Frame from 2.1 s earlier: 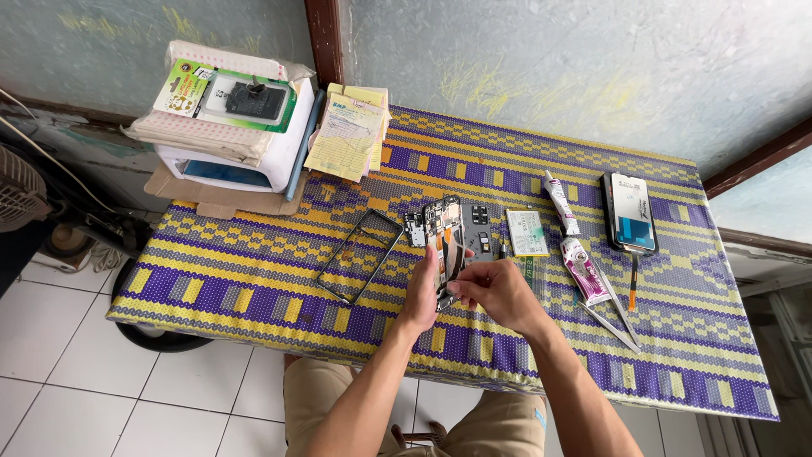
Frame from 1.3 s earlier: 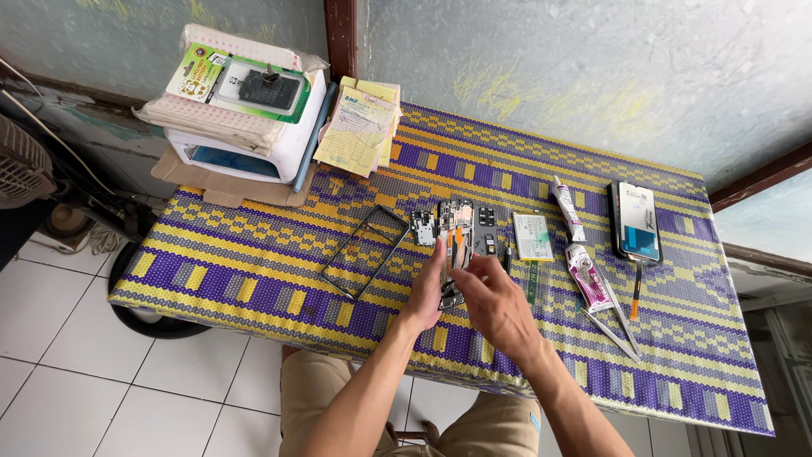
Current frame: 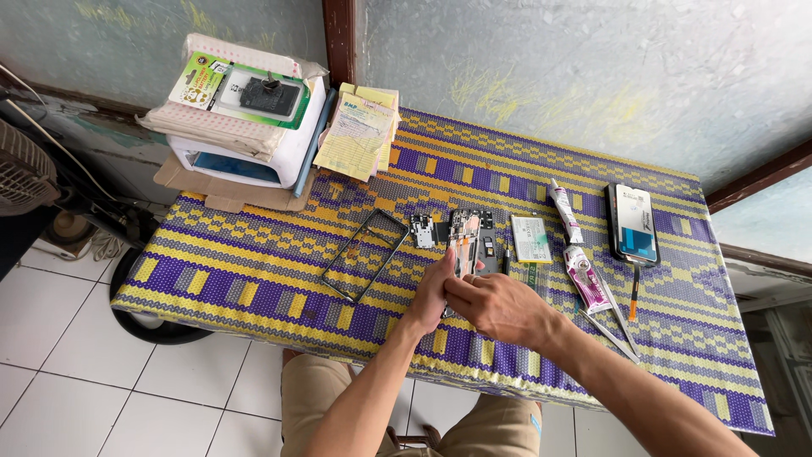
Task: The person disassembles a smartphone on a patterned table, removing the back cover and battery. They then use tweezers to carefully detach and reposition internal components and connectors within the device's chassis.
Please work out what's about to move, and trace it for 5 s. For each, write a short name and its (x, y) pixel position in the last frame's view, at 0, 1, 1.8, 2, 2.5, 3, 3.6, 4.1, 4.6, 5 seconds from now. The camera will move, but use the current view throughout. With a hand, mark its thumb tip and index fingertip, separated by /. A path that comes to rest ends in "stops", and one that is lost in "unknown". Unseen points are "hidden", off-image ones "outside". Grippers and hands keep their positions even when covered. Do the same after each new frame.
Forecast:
left hand: (459, 256)/(478, 285) (458, 259)/(454, 296) (459, 262)/(449, 301) (460, 262)/(450, 301) (449, 257)/(478, 257) (465, 262)/(481, 256) (464, 259)/(492, 265) (458, 261)/(488, 258) (450, 254)/(490, 250) (465, 263)/(499, 263)
right hand: (465, 299)/(461, 313) (456, 303)/(451, 313) (459, 306)/(455, 320) (460, 307)/(457, 320) (482, 303)/(473, 304) (480, 292)/(475, 285) (478, 296)/(477, 290) (470, 297)/(471, 303) (477, 298)/(477, 302) (475, 277)/(475, 272)

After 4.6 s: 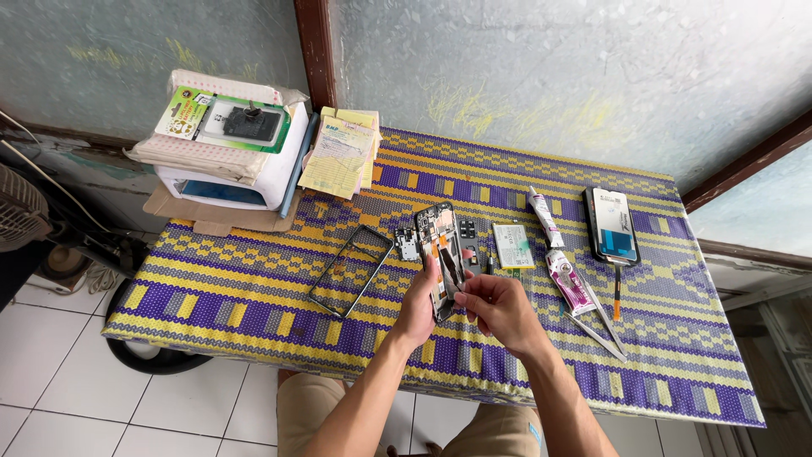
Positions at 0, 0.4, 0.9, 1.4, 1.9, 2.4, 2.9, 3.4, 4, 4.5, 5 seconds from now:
left hand: (429, 261)/(469, 256) (444, 269)/(479, 268) (437, 274)/(452, 295) (431, 272)/(473, 281) (433, 280)/(471, 268) (430, 282)/(458, 275) (426, 281)/(466, 266) (415, 279)/(472, 273) (424, 278)/(448, 306) (431, 270)/(475, 260) (432, 264)/(460, 246)
right hand: (459, 303)/(460, 307) (455, 283)/(457, 278) (476, 272)/(465, 270) (443, 298)/(454, 281) (445, 286)/(449, 289) (460, 285)/(458, 285) (456, 289)/(452, 286) (467, 282)/(463, 280) (474, 276)/(472, 275) (457, 301)/(455, 269) (464, 305)/(451, 272)

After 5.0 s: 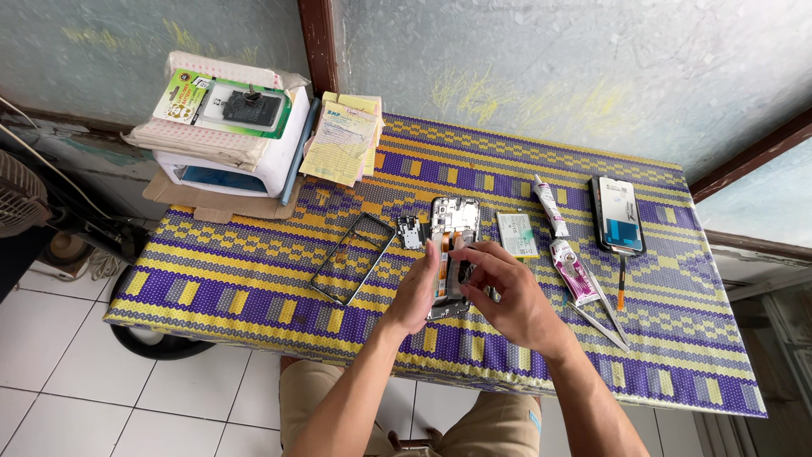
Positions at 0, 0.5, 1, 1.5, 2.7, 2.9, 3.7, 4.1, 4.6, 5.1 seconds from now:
opened smartphone chassis with cracked screen: (453, 255) (453, 253) (450, 254) (449, 260) (455, 263) (453, 263) (437, 248) (430, 243) (436, 247) (439, 248)
left hand: (436, 255)/(464, 236) (445, 257)/(476, 241) (450, 251)/(474, 251) (472, 283)/(475, 282) (474, 301)/(482, 281) (472, 294)/(477, 280) (466, 258)/(463, 263) (457, 279)/(459, 246) (461, 287)/(467, 253) (471, 289)/(468, 273)
right hand: (468, 297)/(455, 263) (462, 296)/(456, 259) (463, 293)/(450, 252) (467, 296)/(466, 257) (467, 260)/(471, 261) (463, 260)/(478, 256) (455, 310)/(444, 315) (438, 324)/(444, 305) (457, 300)/(467, 271) (455, 309)/(452, 295)

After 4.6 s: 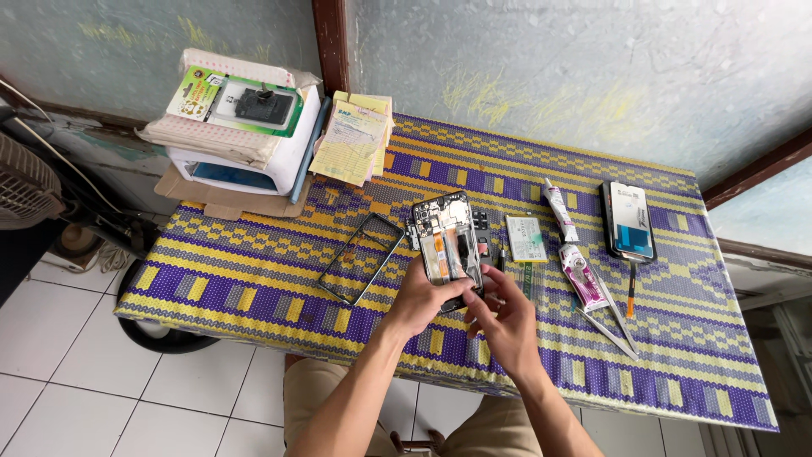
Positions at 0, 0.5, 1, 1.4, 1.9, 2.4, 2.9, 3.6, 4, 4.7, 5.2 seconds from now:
opened smartphone chassis with cracked screen: (448, 249) (451, 250) (451, 254) (471, 271) (471, 274) (472, 277) (469, 274) (439, 247) (440, 247) (461, 258) (466, 256)
left hand: (472, 290)/(480, 256) (483, 293)/(480, 276) (443, 254)/(468, 243) (454, 250)/(459, 249) (454, 261)/(460, 246) (448, 274)/(460, 263) (443, 264)/(483, 271) (412, 234)/(467, 241) (412, 239)/(460, 228) (476, 265)/(419, 222) (491, 268)/(417, 215)
right hand: (468, 303)/(478, 273) (465, 312)/(464, 298) (462, 315)/(461, 317) (480, 274)/(479, 270) (474, 264)/(475, 263) (476, 264)/(480, 264) (462, 273)/(472, 248) (452, 332)/(451, 330) (487, 321)/(499, 305) (482, 297)/(484, 294) (495, 289)/(490, 290)

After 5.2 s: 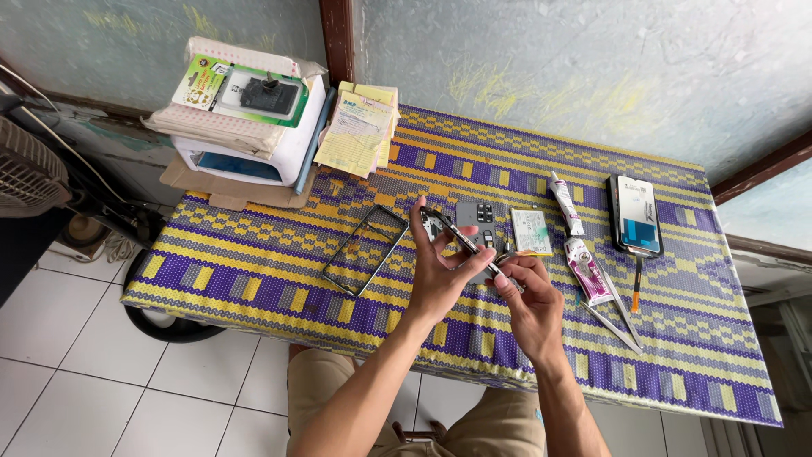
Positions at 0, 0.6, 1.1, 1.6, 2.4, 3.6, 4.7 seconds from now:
opened smartphone chassis with cracked screen: (471, 249) (479, 247) (473, 242) (464, 241) (469, 252) (475, 253) (468, 279)
left hand: (496, 261)/(422, 207) (500, 267)/(426, 209) (498, 274)/(439, 201) (480, 277)/(425, 203) (482, 283)/(422, 207) (498, 280)/(441, 231) (434, 279)/(494, 296)

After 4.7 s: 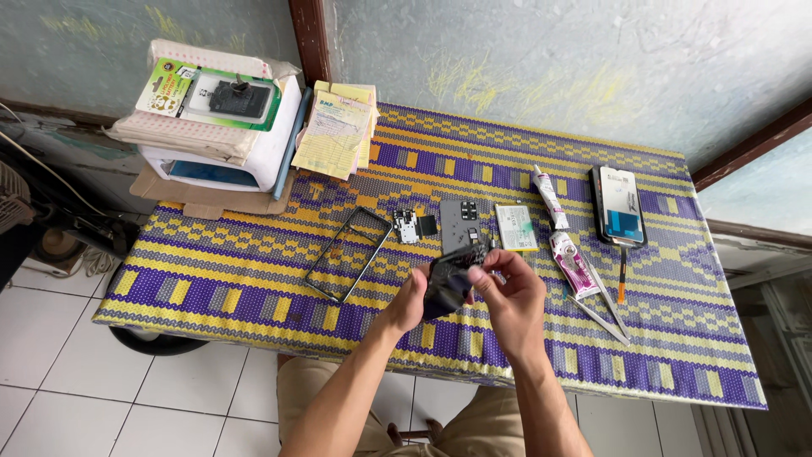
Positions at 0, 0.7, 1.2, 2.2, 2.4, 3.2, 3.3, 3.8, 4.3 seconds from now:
opened smartphone chassis with cracked screen: (452, 279) (447, 281) (449, 280) (453, 277) (454, 280) (462, 283) (463, 283) (463, 280) (464, 267)
left hand: (417, 281)/(480, 294) (428, 277)/(465, 262) (425, 279)/(459, 257) (421, 269)/(447, 253) (425, 257)/(472, 258) (427, 250)/(470, 254) (428, 251)/(470, 252) (437, 251)/(472, 248) (434, 237)/(445, 236)
right hand: (473, 273)/(478, 275) (455, 269)/(478, 273) (454, 276)/(480, 276) (458, 282)/(467, 283) (461, 283)/(471, 290) (454, 269)/(457, 275) (455, 269)/(458, 273) (463, 265)/(463, 266) (457, 291)/(459, 288)

